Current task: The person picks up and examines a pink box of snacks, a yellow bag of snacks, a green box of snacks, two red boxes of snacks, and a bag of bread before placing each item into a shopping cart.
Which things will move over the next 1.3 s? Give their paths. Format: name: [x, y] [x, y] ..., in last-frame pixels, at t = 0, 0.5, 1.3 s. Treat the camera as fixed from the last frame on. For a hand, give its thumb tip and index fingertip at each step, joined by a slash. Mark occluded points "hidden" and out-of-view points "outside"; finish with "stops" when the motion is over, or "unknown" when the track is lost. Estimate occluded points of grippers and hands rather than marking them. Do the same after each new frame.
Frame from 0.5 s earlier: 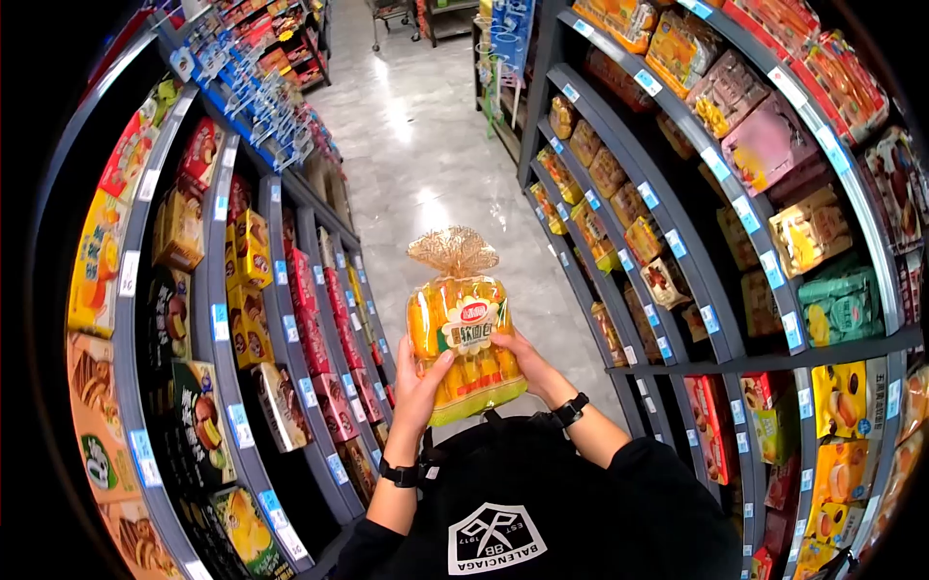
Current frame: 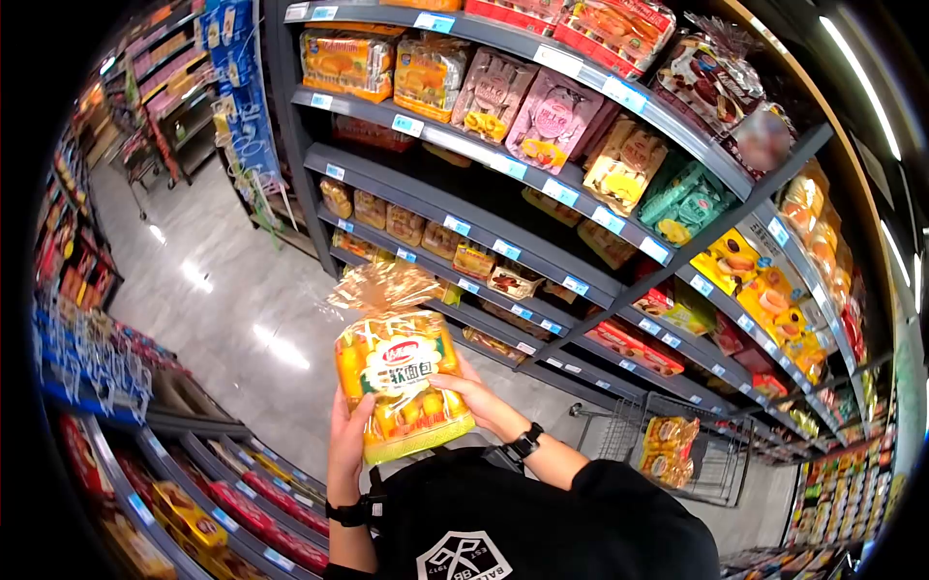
yellow bag of bread: [401, 374] [328, 340] [474, 347]
left hand: [369, 394]/[356, 367] [326, 339]/[383, 340] [425, 391]/[411, 332]
right hand: [429, 376]/[425, 344] [337, 453]/[319, 407] [520, 381]/[505, 362]

